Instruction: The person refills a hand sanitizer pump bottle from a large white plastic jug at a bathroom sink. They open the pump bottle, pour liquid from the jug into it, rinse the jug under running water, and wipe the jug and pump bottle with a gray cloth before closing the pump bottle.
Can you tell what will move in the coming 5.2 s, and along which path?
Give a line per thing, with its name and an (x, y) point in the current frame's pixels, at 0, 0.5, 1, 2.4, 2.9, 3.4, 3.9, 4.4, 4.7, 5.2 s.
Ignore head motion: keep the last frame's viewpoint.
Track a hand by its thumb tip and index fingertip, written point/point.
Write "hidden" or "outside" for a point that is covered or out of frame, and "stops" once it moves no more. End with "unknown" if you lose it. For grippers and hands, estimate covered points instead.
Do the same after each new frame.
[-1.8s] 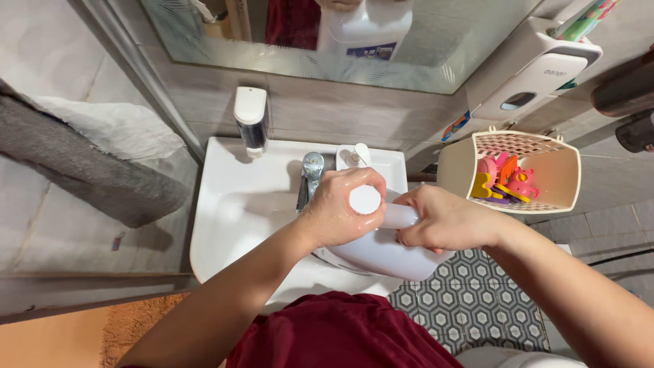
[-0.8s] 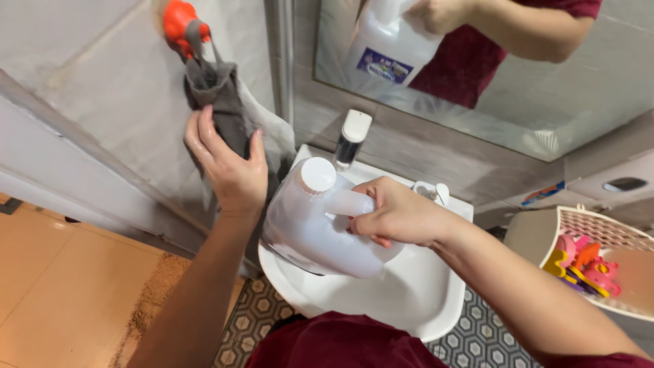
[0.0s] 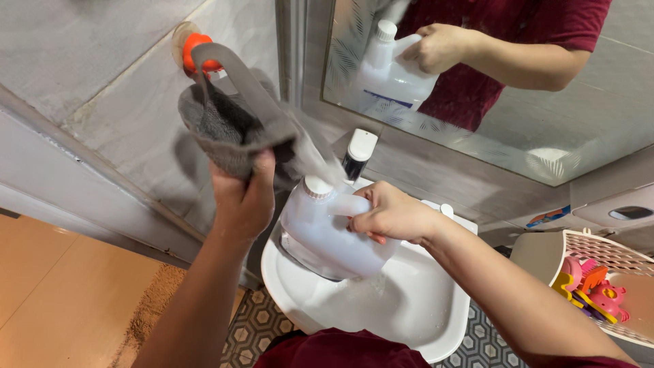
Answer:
large white plastic jug: (329, 233) (374, 285) (496, 335) (599, 303) (547, 320) (552, 312) (592, 346) (569, 340) (599, 351) (601, 355)
gray cloth: (240, 133) (387, 229) (436, 278) (499, 285) (581, 267) (571, 259) (614, 314) (566, 304) outside (610, 305)
left hand: (265, 154)/(262, 135) (379, 242)/(402, 203) (454, 257)/(463, 209) (542, 338)/(527, 275) (612, 295)/outside (613, 293)/outside (596, 331)/outside outside outside (648, 334)/outside
right hand: (353, 229)/(353, 228) (399, 263)/(384, 256) (506, 333)/(485, 313) (627, 323)/(622, 328) (619, 321)/(608, 305) (644, 320)/(645, 311) outside outside outside outside

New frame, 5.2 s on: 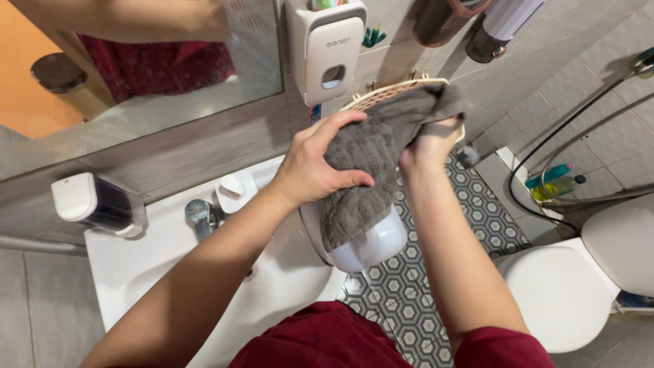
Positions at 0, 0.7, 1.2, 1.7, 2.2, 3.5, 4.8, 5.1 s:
large white plastic jug: (363, 233) (345, 238) (342, 207) (351, 210) (341, 190) (338, 197) (352, 209) (346, 209)
gray cloth: (376, 158) (347, 163) (445, 123) (414, 154) (392, 176) (385, 179) (414, 178) (423, 189)
left hand: (376, 185)/(362, 113) (327, 229)/(296, 139) (333, 200)/(310, 127) (356, 186)/(317, 134) (344, 163)/(306, 114) (323, 167)/(304, 115) (346, 166)/(383, 118) (355, 169)/(363, 164)
right hand: (459, 85)/(432, 76) (353, 160)/(385, 123) (489, 111)/(496, 90) (373, 197)/(358, 193) (383, 211)/(368, 200) (407, 179)/(372, 171) (401, 183)/(400, 163) (439, 154)/(435, 142)

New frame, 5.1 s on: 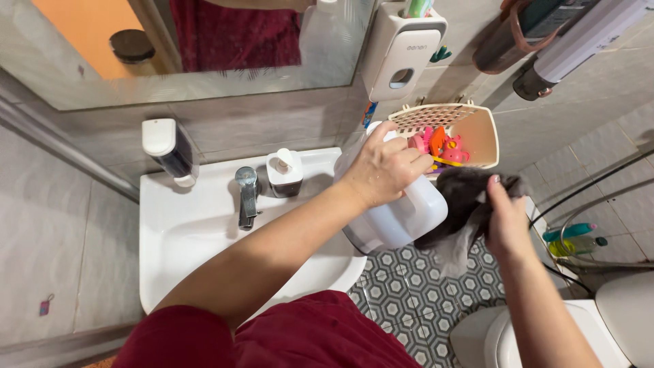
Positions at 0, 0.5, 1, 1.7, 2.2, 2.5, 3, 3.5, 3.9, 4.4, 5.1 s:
large white plastic jug: (393, 204) (336, 209) (110, 275) (105, 270) (125, 230) (212, 221) (372, 187) (344, 176) (330, 179) (332, 169) (332, 169)
gray cloth: (465, 206) (418, 161) (227, 165) (297, 154) (378, 176) (403, 201) (377, 274) (366, 257) (367, 258) (362, 252) (380, 200)
left hand: (410, 170)/(421, 166) (358, 132)/(343, 132) (83, 185)/(58, 174) (64, 210)/(54, 193) (93, 177)/(101, 168) (217, 132)/(220, 124) (408, 145)/(419, 140) (387, 154)/(382, 144) (350, 154)/(370, 138) (307, 223)/(293, 159) (309, 217)/(298, 163)
right hand: (490, 176)/(487, 164) (427, 149)/(406, 139) (230, 124)/(220, 136) (320, 87)/(295, 85) (403, 113)/(383, 134) (395, 173)/(392, 185) (380, 252)/(382, 205) (351, 235)/(357, 210) (341, 234)/(345, 207) (350, 234)/(352, 215) (375, 192)/(372, 183)

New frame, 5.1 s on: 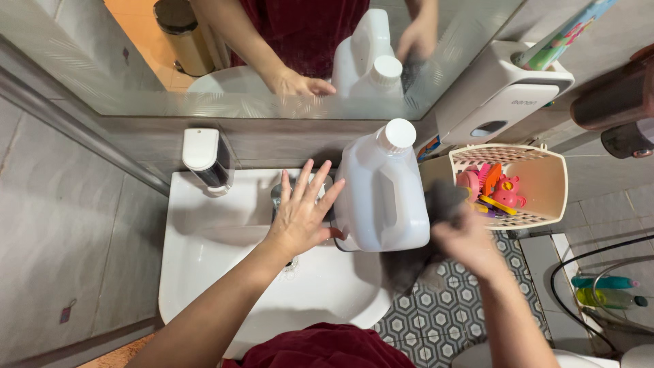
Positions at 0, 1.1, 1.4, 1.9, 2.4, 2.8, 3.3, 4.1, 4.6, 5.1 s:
large white plastic jug: (382, 192) (324, 300) (302, 276) (295, 286) stops
gray cloth: (427, 237) (360, 251) (337, 240) (332, 239) (391, 138) (377, 204) (359, 146) (344, 158) (332, 167) (370, 161)
pump bottle with white top: hidden (317, 191) (320, 192) (315, 172) (356, 156) (362, 146) (384, 183) (377, 178) (394, 176) (399, 175)
left hand: (342, 237)/(343, 180) (316, 216)/(315, 175) (317, 216)/(316, 176) (322, 194)/(309, 146) (377, 175)/(349, 109) (381, 172)/(346, 114) (394, 217)/(368, 151) (387, 204)/(353, 134) (373, 164)/(366, 122) (352, 160)/(371, 135)
right hand: (424, 229)/(420, 215) (395, 322)/(356, 292) (358, 303)/(335, 275) (351, 275)/(346, 245) (385, 163)/(385, 126) (365, 237)/(373, 184) (407, 154)/(369, 155) (352, 224)/(395, 152) (355, 212)/(399, 160) (359, 209)/(421, 158)

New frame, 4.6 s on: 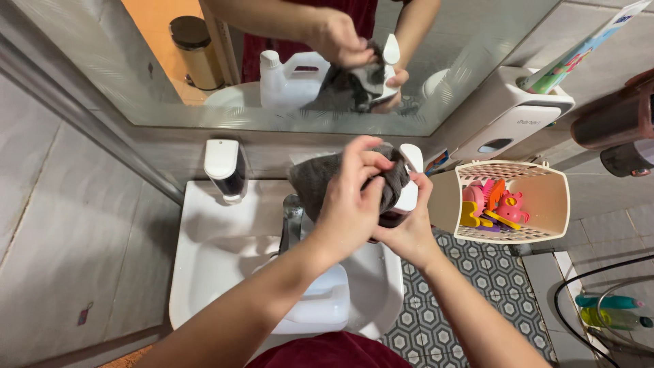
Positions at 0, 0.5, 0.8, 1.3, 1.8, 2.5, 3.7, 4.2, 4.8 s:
gray cloth: (342, 182) (379, 178) (355, 202) (390, 181) (369, 198) (297, 189) (297, 183) (292, 184) (306, 205)
pump bottle with white top: (401, 192) (407, 192) (409, 191) (417, 197) (408, 212) (373, 212) (350, 201) stops
left hand: (381, 180)/(376, 141) (362, 176)/(380, 153) (343, 176)/(366, 171) (407, 201)/(398, 161) (375, 169)/(394, 178) (304, 154)/(304, 153) (315, 160)/(306, 145) (308, 160)/(301, 144) (328, 185)/(321, 169)
right hand: (362, 225)/(405, 177) (366, 222)/(427, 176) (376, 221)/(436, 177) (377, 212)/(428, 182) (373, 245)/(431, 192) (360, 231)/(390, 197) (356, 225)/(344, 179) (354, 224)/(346, 192) (360, 210)/(357, 184)

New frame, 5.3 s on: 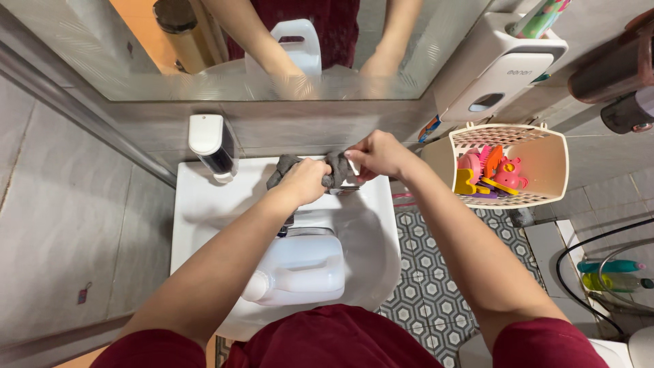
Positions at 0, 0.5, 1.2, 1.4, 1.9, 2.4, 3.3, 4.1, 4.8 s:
gray cloth: (307, 174) (302, 159) (213, 235) (169, 254) (135, 266) (120, 281) (64, 308) (48, 274) outside
pump bottle with white top: (347, 172) (335, 182) stops
left hand: (323, 187)/(328, 182) (324, 139)/(312, 131) (160, 228)/(167, 188) (125, 265)/(135, 209) (32, 283)/(27, 236) (93, 277)/(88, 269) (9, 275)/outside outside outside
right hand: (347, 155)/(346, 159) (379, 134)/(376, 132) (274, 215)/(227, 154) (196, 255)/(173, 224) (164, 222)/(156, 227) (183, 206)/(161, 203) (60, 226)/(38, 216) outside outside

